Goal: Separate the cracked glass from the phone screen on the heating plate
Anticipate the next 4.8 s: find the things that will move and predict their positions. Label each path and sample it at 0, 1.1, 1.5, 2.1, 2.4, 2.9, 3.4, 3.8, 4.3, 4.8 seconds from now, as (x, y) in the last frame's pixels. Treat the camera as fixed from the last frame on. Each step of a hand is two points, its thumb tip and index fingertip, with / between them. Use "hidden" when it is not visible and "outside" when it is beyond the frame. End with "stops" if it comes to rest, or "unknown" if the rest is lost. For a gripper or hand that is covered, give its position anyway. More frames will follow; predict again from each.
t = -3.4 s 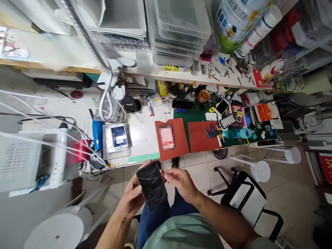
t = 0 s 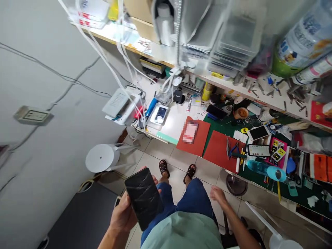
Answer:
cracked black phone screen: (144, 198) (56, 144) (40, 123) outside outside outside outside (21, 106) (100, 102) (113, 105)
left hand: (127, 194)/(139, 171) (37, 142)/(76, 128) (23, 120)/(60, 114) outside/(29, 103) outside/(24, 101) outside/(18, 100) outside/(9, 97) (25, 101)/(51, 106) (105, 94)/(112, 97) (118, 98)/(122, 100)
right hand: (208, 181)/(210, 177) (59, 164)/(94, 136) (57, 138)/(75, 112) (19, 125)/outside (5, 126)/outside (33, 126)/(31, 108) (61, 131)/(75, 142) (96, 138)/(107, 150) (113, 153)/(124, 162) (124, 156)/(131, 164)

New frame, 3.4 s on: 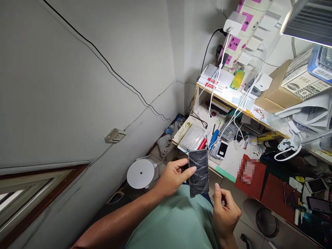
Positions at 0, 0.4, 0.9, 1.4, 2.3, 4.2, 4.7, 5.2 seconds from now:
cracked black phone screen: (199, 172) (192, 163) (191, 139) stops
red rotary tool with thin metal rod: (203, 144) (203, 144) (203, 144) (203, 144) (203, 144) (202, 144) (202, 144) (204, 155)
left hand: (199, 168)/(202, 163) (192, 157)/(193, 157) (194, 130)/(193, 131) (196, 131)/(194, 131) (176, 135)/(174, 132) unknown
right hand: (216, 188)/(214, 193) (213, 185)/(212, 193) (214, 196)/(212, 201) (211, 195)/(209, 200) (208, 198)/(209, 198) (203, 136)/(206, 137) (203, 136)/(205, 137) (203, 147)/(204, 147)

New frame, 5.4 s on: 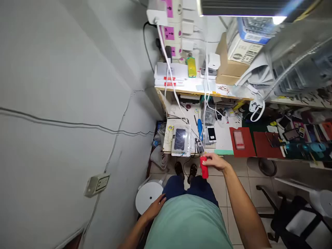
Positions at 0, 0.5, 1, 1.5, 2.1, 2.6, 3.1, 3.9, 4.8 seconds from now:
red rotary tool with thin metal rod: (204, 167) (216, 173) (209, 158) (203, 143) stops
left hand: (168, 200)/(166, 196) (169, 186)/(168, 183) (170, 147)/(173, 143) (177, 143)/(180, 136) stops
right hand: (200, 160)/(198, 159) (209, 172)/(210, 171) (202, 158)/(205, 160) (196, 144)/(202, 144) (196, 142)/(201, 142) stops

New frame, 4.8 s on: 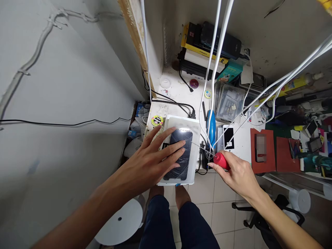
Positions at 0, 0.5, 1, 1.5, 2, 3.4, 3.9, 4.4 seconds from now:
red rotary tool with thin metal rod: (221, 160) (221, 162) (220, 165) (219, 166) (219, 171) (238, 248) hidden hidden
left hand: (178, 163)/(186, 152) (177, 163)/(186, 152) (176, 161)/(186, 152) (176, 161)/(186, 152) (176, 162)/(187, 153) (193, 248)/(196, 241) (118, 197)/(132, 197) (148, 159)/(156, 152)
right hand: (212, 165)/(218, 158) (212, 165)/(218, 160) (211, 169)/(216, 162) (211, 170)/(214, 162) (211, 175)/(214, 167) outside/(231, 240) unknown

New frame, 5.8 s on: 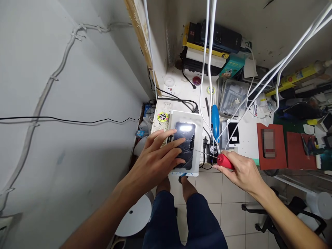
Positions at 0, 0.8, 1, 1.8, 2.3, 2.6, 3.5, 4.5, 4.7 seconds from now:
red rotary tool with thin metal rod: (225, 161) (225, 166) (225, 167) (227, 174) (234, 187) (232, 191) (227, 208) (224, 176) (223, 178)
left hand: (183, 157)/(181, 156) (183, 158)/(181, 155) (183, 158)/(181, 155) (183, 158)/(181, 155) (183, 160)/(181, 157) (188, 176)/(192, 167) (159, 150)/(159, 153) (179, 162)/(189, 155) (179, 162)/(188, 155)
right hand: (218, 165)/(220, 157) (219, 170)/(221, 162) (218, 171)/(221, 163) (219, 179)/(222, 168) (226, 192)/(229, 185) (223, 198)/(227, 189) (218, 213)/(221, 202) (216, 180)/(220, 169) (216, 181)/(219, 170)

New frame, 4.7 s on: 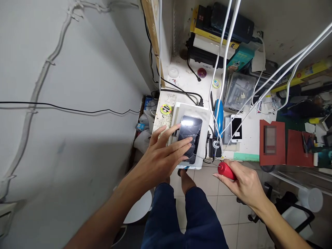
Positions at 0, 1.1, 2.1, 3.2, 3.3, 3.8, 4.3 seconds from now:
red rotary tool with thin metal rod: (226, 171) (227, 172) (227, 176) (231, 186) (231, 186) (225, 210) (237, 198)
left hand: (184, 154)/(194, 148) (185, 154)/(192, 146) (185, 154)/(194, 146) (188, 159)/(192, 147) (190, 164)/(195, 153) (177, 207)/(185, 203) (134, 188)/(142, 191)
right hand: (218, 174)/(222, 163) (218, 175)/(223, 165) (218, 179)/(223, 170) (221, 190)/(225, 180) (221, 191)/(225, 181) (216, 219)/(217, 198) (224, 208)/(227, 195)

